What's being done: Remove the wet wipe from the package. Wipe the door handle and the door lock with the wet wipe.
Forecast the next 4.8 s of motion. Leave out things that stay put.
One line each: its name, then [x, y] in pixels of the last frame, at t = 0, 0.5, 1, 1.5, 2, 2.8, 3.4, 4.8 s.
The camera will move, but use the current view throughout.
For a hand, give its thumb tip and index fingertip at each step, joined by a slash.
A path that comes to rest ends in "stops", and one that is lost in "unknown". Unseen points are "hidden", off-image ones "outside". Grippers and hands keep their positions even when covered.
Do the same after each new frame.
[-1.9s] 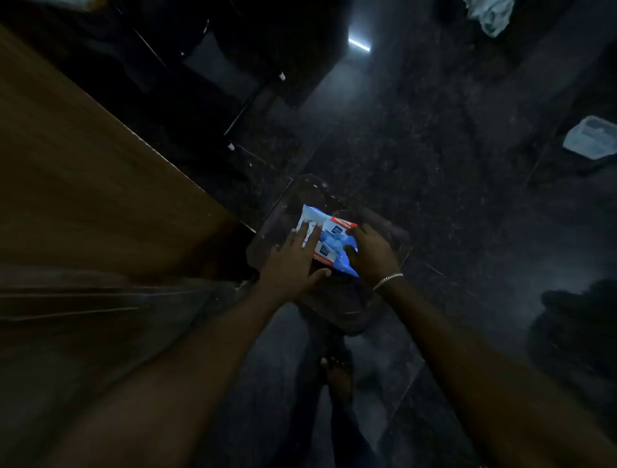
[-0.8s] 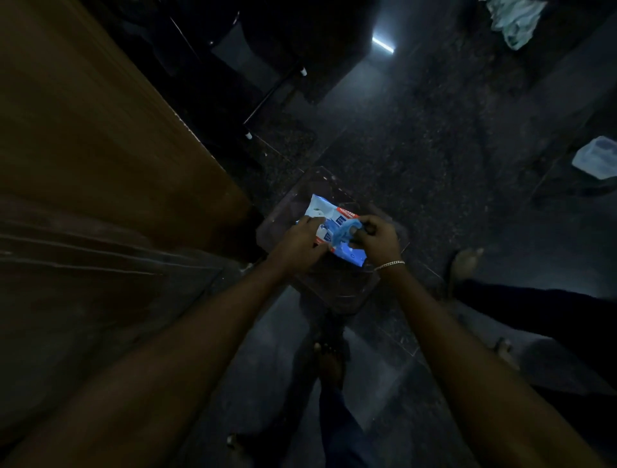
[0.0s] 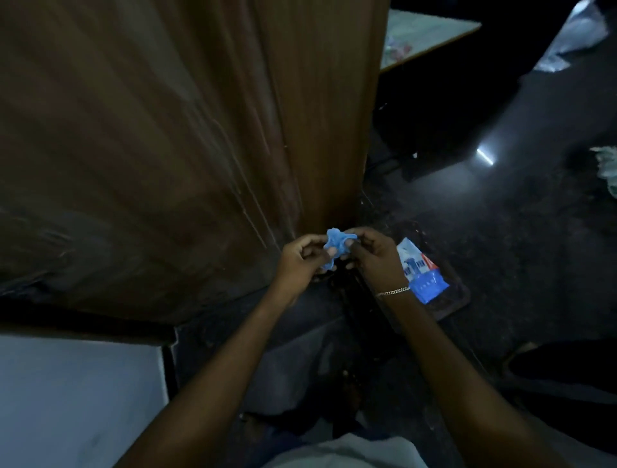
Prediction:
blue wet wipe: [337, 244] [215, 266] [26, 333] outside outside outside outside outside
left hand: [334, 250]/[332, 241] [202, 269]/[200, 270] [3, 342]/[9, 334] outside outside outside outside outside
right hand: [346, 242]/[343, 237] [224, 251]/[215, 249] outside outside outside outside outside outside

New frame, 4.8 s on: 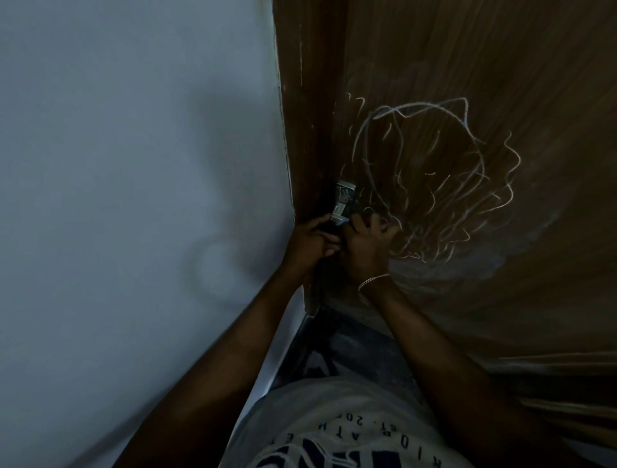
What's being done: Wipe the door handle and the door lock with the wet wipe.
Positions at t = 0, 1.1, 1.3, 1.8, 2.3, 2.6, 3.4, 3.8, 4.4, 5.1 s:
blue wet wipe: [340, 221] [331, 219] [329, 217] [385, 248] [378, 240] [381, 245] [352, 227] [336, 217] [344, 221] [365, 226]
left hand: [331, 241]/[330, 216] [319, 244]/[322, 225] [321, 241]/[321, 226] [332, 236]/[327, 221] [335, 234]/[330, 219] [335, 235]/[332, 221] [331, 234]/[331, 221] [329, 236]/[333, 221] [326, 237]/[329, 221] [322, 238]/[328, 223]
right hand: [345, 240]/[346, 229] [334, 232]/[337, 224] [329, 233]/[333, 222] [387, 247]/[388, 242] [384, 237]/[381, 228] [386, 240]/[383, 231] [359, 228]/[355, 223] [334, 226]/[336, 219] [355, 239]/[351, 221] [374, 243]/[371, 226]

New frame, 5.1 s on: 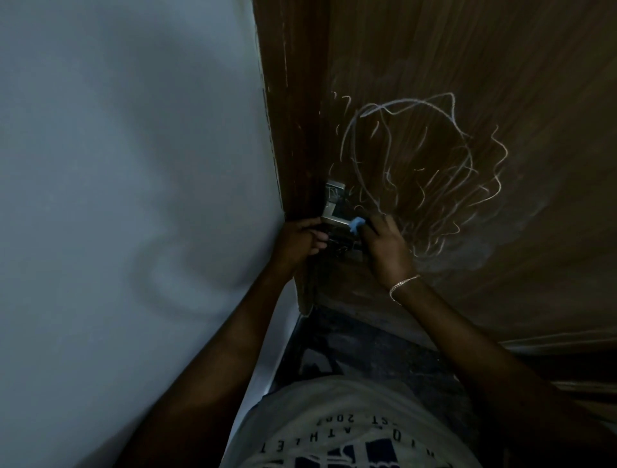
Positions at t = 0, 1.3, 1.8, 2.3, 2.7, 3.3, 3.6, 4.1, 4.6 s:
blue wet wipe: [357, 225] [326, 218] [328, 222] [338, 225] [346, 227] [359, 230] [354, 231] [327, 193] [326, 189]
right hand: [367, 241]/[363, 224] [332, 226]/[332, 204] [338, 233]/[335, 213] unknown

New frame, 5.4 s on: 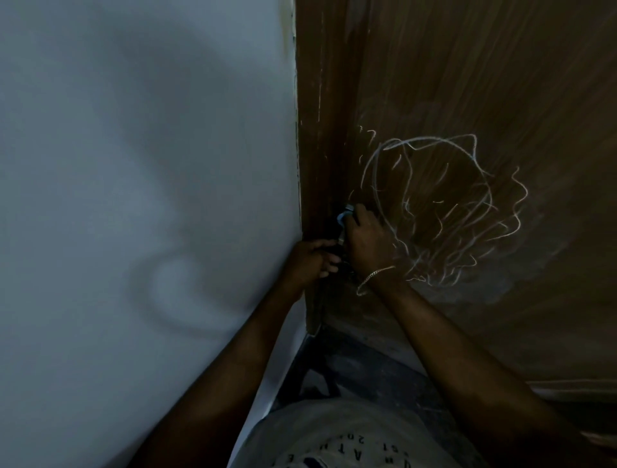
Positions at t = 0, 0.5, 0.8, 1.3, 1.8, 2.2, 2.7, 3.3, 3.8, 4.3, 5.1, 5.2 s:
blue wet wipe: [342, 218] [354, 217] [355, 228] [354, 233] [349, 210] [348, 216] [354, 221] [365, 254] [366, 298] [361, 299] [351, 285] [345, 284]
left hand: [330, 258]/[335, 244] [330, 258]/[335, 242] [332, 262]/[334, 242] [342, 263]/[346, 248] [339, 261]/[343, 251] [332, 260]/[338, 252] [329, 268]/[336, 260] [347, 278]/[348, 275] [353, 292]/[350, 282] [350, 288]/[351, 281] [336, 297]/[338, 290] [334, 294]/[339, 294]
right hand: [349, 229]/[348, 216] [362, 231]/[364, 216] [366, 229]/[363, 224] [366, 231]/[362, 228] [356, 221]/[357, 209] [358, 234]/[354, 220] [365, 238]/[363, 227] [372, 263]/[366, 259] [375, 300]/[370, 293] [371, 291]/[369, 289] [357, 286]/[356, 279] [350, 290]/[350, 281]

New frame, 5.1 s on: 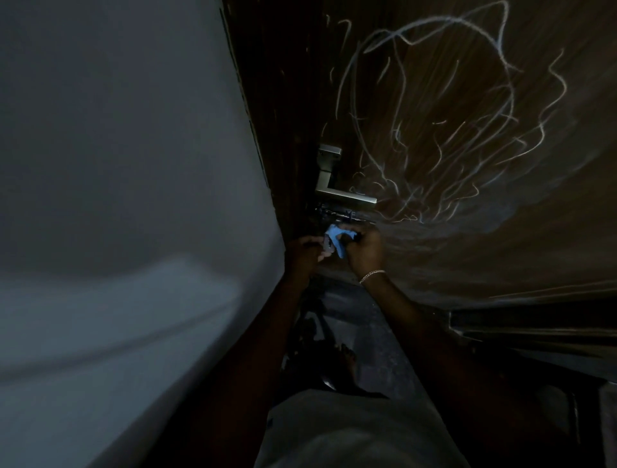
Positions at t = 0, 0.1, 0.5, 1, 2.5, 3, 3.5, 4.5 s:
blue wet wipe: [337, 237] [331, 238] [330, 231] [328, 250] [329, 226] [333, 215] [319, 212] [375, 229]
right hand: [345, 238]/[342, 230] [337, 243]/[336, 234] [337, 242]/[334, 232] [337, 262]/[332, 253] [332, 243]/[331, 233] [343, 223]/[339, 213] [332, 220]/[332, 219] [378, 230]/[377, 230]

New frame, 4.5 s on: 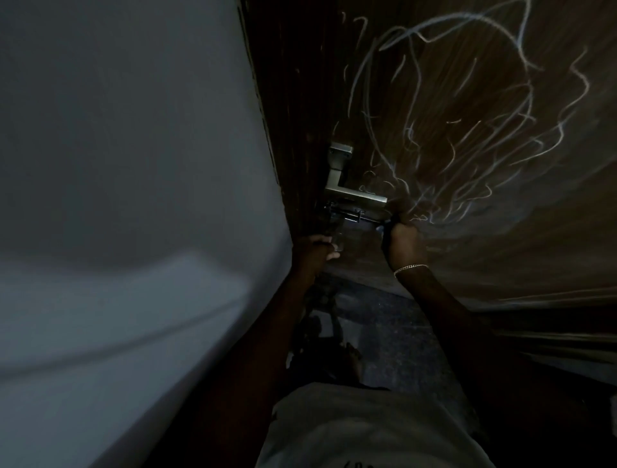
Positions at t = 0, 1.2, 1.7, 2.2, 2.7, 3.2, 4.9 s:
blue wet wipe: [383, 228] hidden hidden [324, 211] [332, 212] [335, 220] [381, 238]
right hand: [386, 229]/[385, 229] [337, 233]/[337, 231] unknown

